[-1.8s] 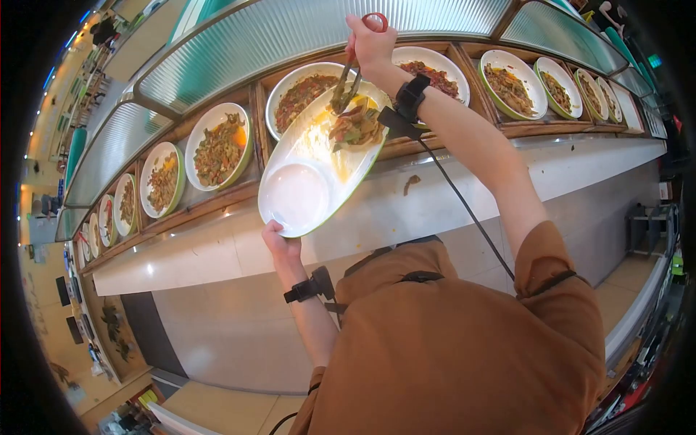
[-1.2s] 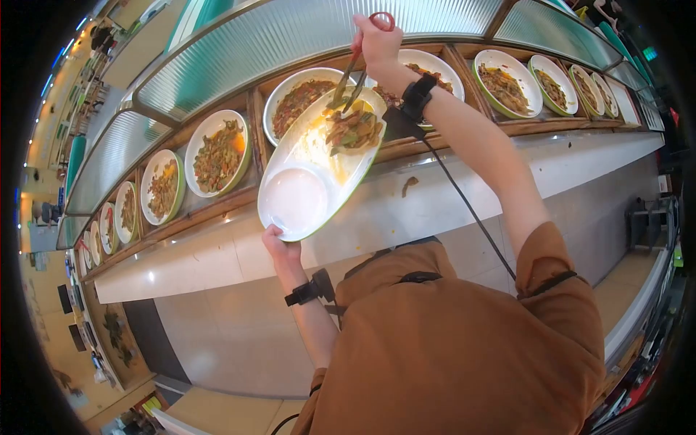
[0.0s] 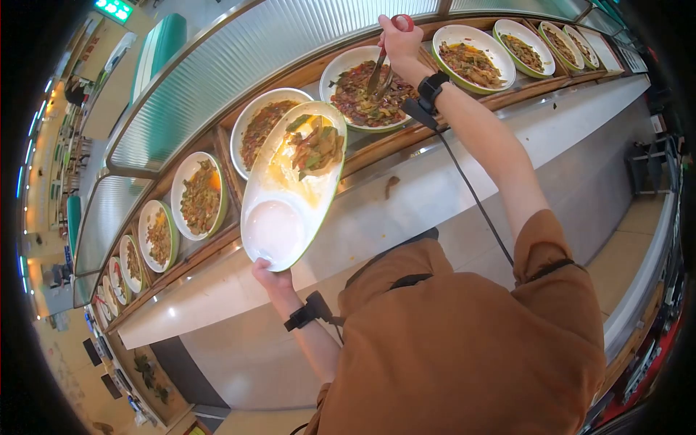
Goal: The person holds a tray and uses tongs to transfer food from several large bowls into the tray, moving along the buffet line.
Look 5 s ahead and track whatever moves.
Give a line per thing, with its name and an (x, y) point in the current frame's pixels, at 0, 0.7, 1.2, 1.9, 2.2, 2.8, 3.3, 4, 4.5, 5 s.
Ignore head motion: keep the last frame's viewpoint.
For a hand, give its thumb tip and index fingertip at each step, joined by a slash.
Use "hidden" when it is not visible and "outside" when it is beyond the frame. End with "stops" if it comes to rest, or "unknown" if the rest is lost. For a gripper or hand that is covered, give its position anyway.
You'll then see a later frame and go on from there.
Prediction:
red-handled metal tongs: (386, 60) (386, 62) (392, 54) (285, 98) (289, 112) (293, 103) (394, 57) (399, 75) (403, 75) (384, 51)
right hand: (381, 19)/(384, 30) (383, 19)/(388, 31) (395, 9)/(398, 21) (265, 46)/(277, 57) (268, 65)/(274, 77) (276, 51)/(282, 65) (393, 9)/(396, 23) (394, 31)/(398, 47) (397, 29)/(404, 39) outside/(390, 9)

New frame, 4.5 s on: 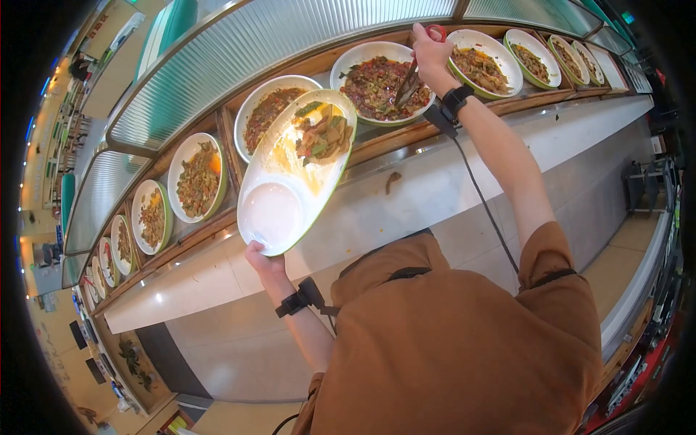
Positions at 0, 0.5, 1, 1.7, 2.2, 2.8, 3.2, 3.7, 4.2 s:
white oval divided tray with green rim: (297, 172) (297, 171) (297, 173) (295, 172) (281, 210) (224, 300) (190, 280) (196, 233) (203, 215)
red-handled metal tongs: (416, 72) (402, 46) (346, 63) (361, 77) (464, 87) (439, 124) (336, 159) (297, 138) (292, 111)
left hand: (262, 243)/(259, 218) (261, 243)/(259, 218) (261, 243)/(259, 217) (260, 244)/(259, 217) (264, 292)/(252, 265) (253, 372)/(239, 353) (194, 345)/(188, 324) (179, 292)/(178, 266) (180, 275)/(183, 250)
right hand: (415, 26)/(420, 37) outside/(412, 7) (342, 8)/(348, 22) (375, 22)/(379, 35) (509, 62)/(506, 74) (478, 95)/(476, 107) (381, 128)/(378, 133) (333, 92)/(330, 108) (304, 53)/(302, 71)

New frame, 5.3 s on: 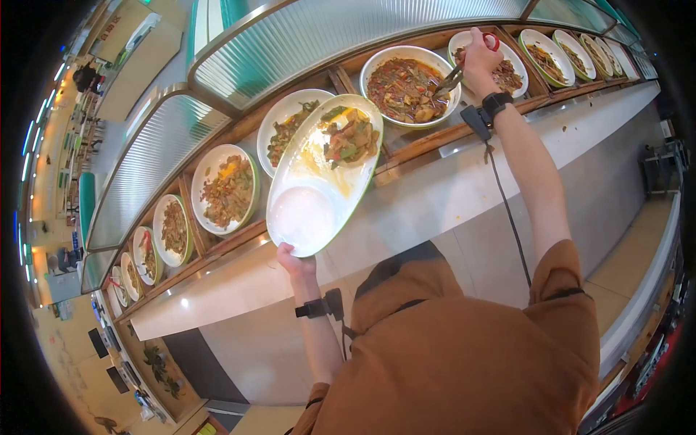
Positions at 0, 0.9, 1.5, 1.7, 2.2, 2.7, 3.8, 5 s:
red-handled metal tongs: (458, 72) (376, 85) (380, 89) (383, 91) (456, 44) (449, 50) (429, 48) (453, 68)
right hand: (474, 29)/(476, 40) (388, 29)/(392, 43) (392, 40)/(399, 52) (395, 42)/(401, 53) (480, 6)/(480, 14) (460, 15)/(457, 26) (421, 10)/(426, 21) (448, 29)/(451, 44)

